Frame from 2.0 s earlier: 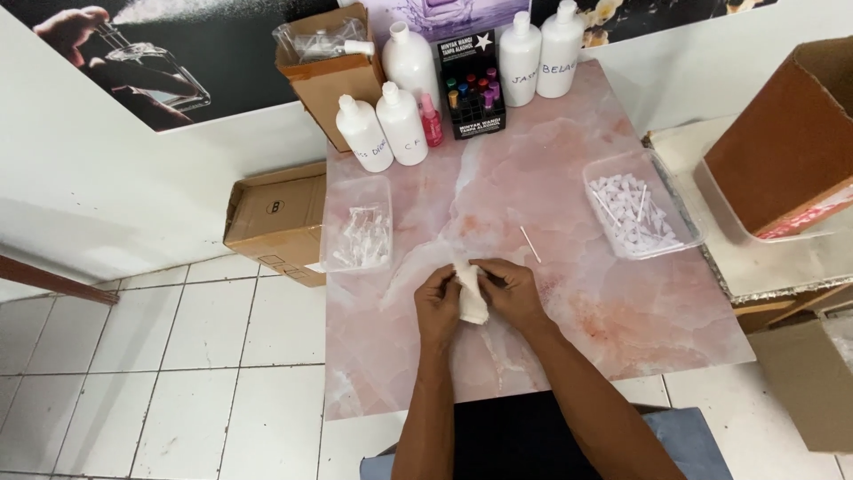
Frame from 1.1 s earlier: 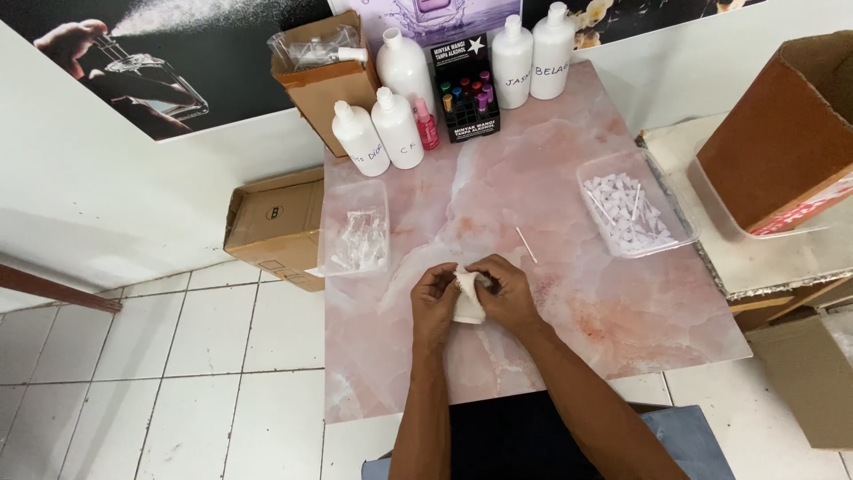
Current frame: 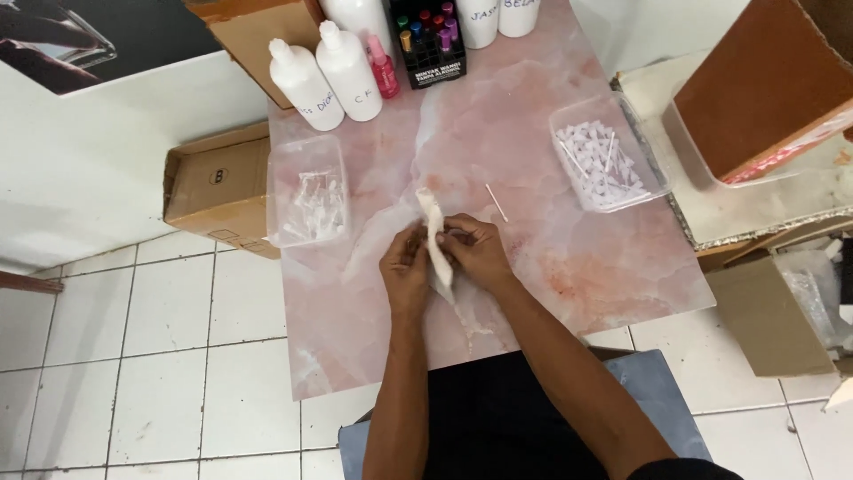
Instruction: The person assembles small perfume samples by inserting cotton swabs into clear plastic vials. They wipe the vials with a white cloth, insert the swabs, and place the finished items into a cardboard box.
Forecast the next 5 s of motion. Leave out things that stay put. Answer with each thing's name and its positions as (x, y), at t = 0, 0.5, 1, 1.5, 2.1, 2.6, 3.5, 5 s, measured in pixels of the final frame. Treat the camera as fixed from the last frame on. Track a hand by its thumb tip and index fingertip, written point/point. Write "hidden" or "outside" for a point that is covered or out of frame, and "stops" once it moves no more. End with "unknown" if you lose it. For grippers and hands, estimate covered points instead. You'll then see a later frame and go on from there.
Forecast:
white cloth: (436, 240) (457, 251) (438, 253) (444, 259) (448, 256) (449, 255) (447, 249) (450, 262)
right hand: (434, 235)/(433, 222) (460, 226)/(450, 235) (444, 228)/(441, 239) (442, 235)/(442, 237) (444, 236)/(440, 234) (444, 233)/(441, 230) (440, 232)/(447, 221) (488, 214)/(505, 192)

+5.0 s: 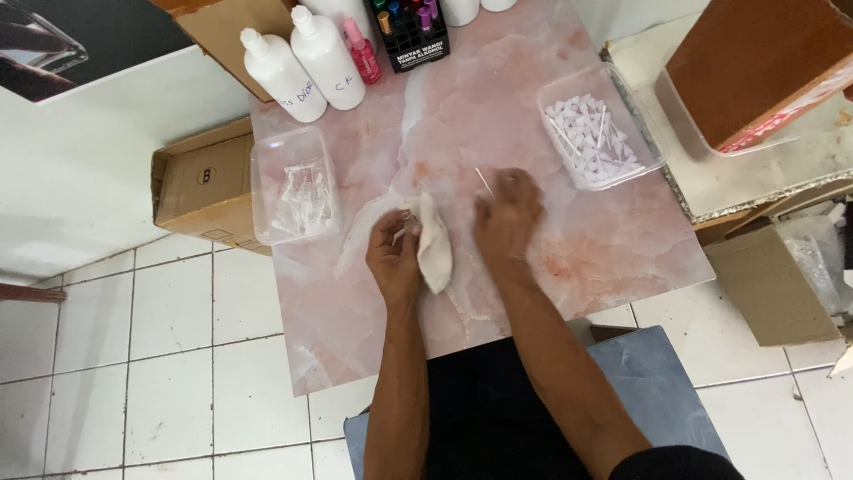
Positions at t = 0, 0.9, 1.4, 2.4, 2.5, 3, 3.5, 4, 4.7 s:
white cotton swab: (486, 184) (437, 216) (427, 219) (429, 159) (429, 154) (420, 150) (429, 153) (445, 132) (428, 154)
small clear plastic vial: (404, 224) (409, 226) (412, 222) (407, 166) (404, 161) (400, 156) (407, 160) (410, 155) (414, 159)
left hand: (416, 225)/(399, 210) (419, 227)/(410, 211) (419, 224)/(408, 208) (415, 172)/(409, 157) (412, 168)/(406, 152) (399, 158)/(401, 147) (406, 162)/(407, 150) (403, 159)/(401, 146) (415, 162)/(412, 148)
right hand: (477, 198)/(493, 175) (451, 211)/(452, 217) (442, 214)/(433, 209) (447, 158)/(443, 151) (447, 156)/(445, 143) (438, 154)/(433, 155) (439, 157)/(438, 157) (452, 140)/(450, 140) (439, 154)/(432, 152)

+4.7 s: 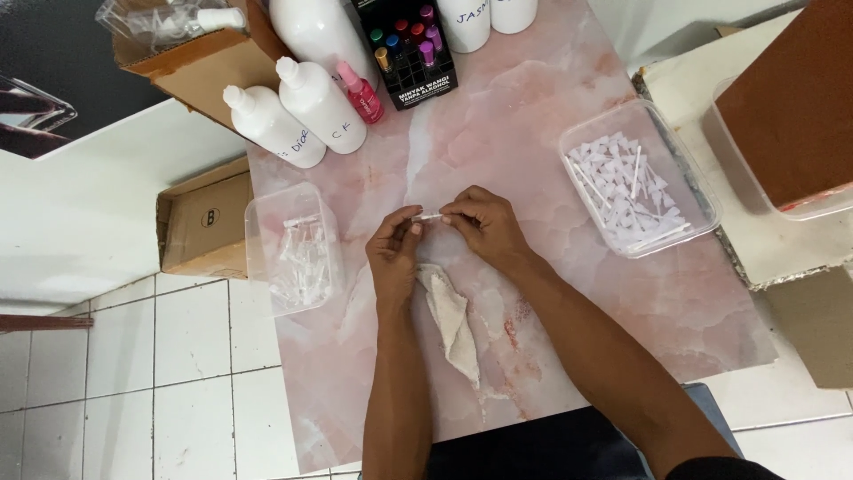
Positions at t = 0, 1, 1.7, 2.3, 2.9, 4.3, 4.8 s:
left hand: (419, 222)/(416, 207) (407, 217)/(407, 207) (420, 221)/(414, 211) (403, 214)/(409, 209) (436, 230)/(424, 207) (385, 216)/(428, 220) (420, 221)/(429, 214)

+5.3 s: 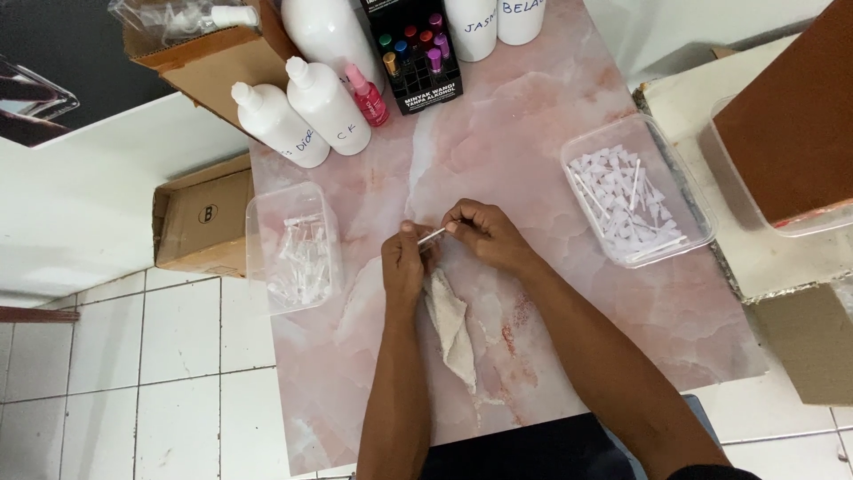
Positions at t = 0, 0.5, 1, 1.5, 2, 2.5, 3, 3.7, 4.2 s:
white cotton swab: (433, 236) (437, 222) (431, 225) (435, 220) (433, 225) (433, 222) (425, 221) (453, 202) (428, 221)
small clear plastic vial: (421, 241) (420, 235) (418, 229) (419, 224) (420, 229) (421, 226) (408, 222) stops
left hand: (404, 218)/(440, 233) (422, 225)/(431, 220) (403, 224)/(411, 200) (410, 223)/(420, 214) (402, 220)/(407, 195) (414, 218)/(426, 217) (399, 219)/(408, 212) (423, 226)/(412, 215) (432, 230)/(420, 219)
right hand: (450, 226)/(444, 234) (452, 220)/(446, 225) (451, 220)/(444, 225) (456, 215)/(447, 220) (448, 224)/(443, 228) (445, 214)/(439, 216) (444, 217)/(439, 220) (469, 191)/(465, 193) (443, 213)/(437, 215)

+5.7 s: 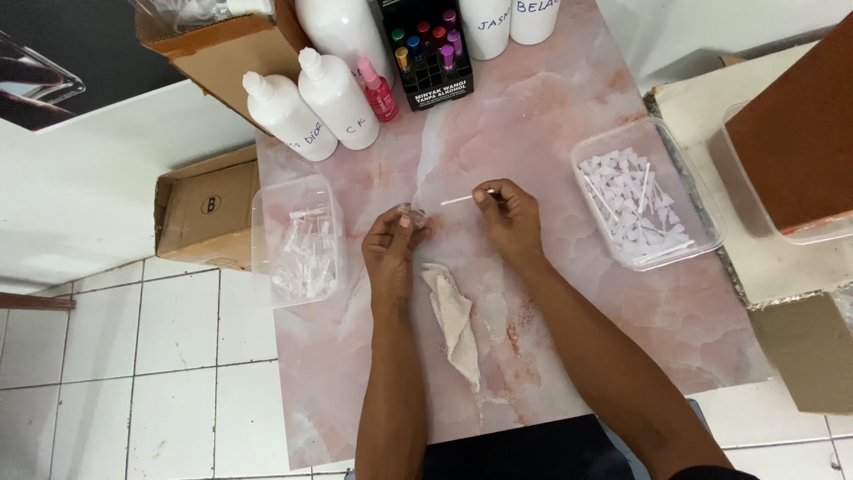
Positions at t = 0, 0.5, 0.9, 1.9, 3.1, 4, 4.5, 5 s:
white cotton swab: (465, 199) (474, 218) stops
small clear plastic vial: (413, 216) (398, 213) (420, 217) (437, 226) hidden (439, 229) stops
tiny white vial cap: hidden hidden hidden hidden hidden (656, 199) (554, 207) (449, 205)
left hand: (406, 216)/(407, 207) (409, 213)/(400, 204) (430, 221)/(420, 206) (442, 235)/(434, 219) (629, 223)/(629, 209) (642, 201)/(645, 198) (551, 211)/(547, 206) (455, 209)/(448, 209)
right hand: (478, 190)/(474, 195) (432, 322)/(435, 294) (463, 230)/(460, 227) (465, 233)/(463, 233) (637, 215)/(629, 207) (667, 197)/(666, 200) (563, 206)/(558, 203) (447, 202)/(451, 189)

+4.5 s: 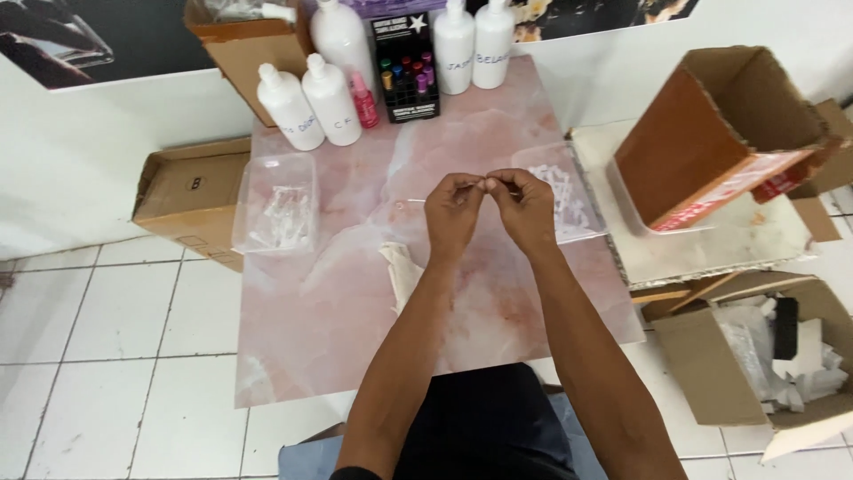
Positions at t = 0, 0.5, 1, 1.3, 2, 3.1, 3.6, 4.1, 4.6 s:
tiny white vial cap: (484, 180) (407, 174) (399, 179) (395, 186) (390, 191) (393, 196) hidden hidden hidden
left hand: (481, 182)/(479, 178) (411, 176)/(406, 176) (383, 188)/(389, 181) (406, 211)/(396, 195) stops
right hand: (490, 181)/(487, 178) (406, 172)/(411, 162) (401, 179)/(403, 173) (399, 185)/(396, 181) (396, 194)/(388, 190) (396, 198)/(391, 200) stops

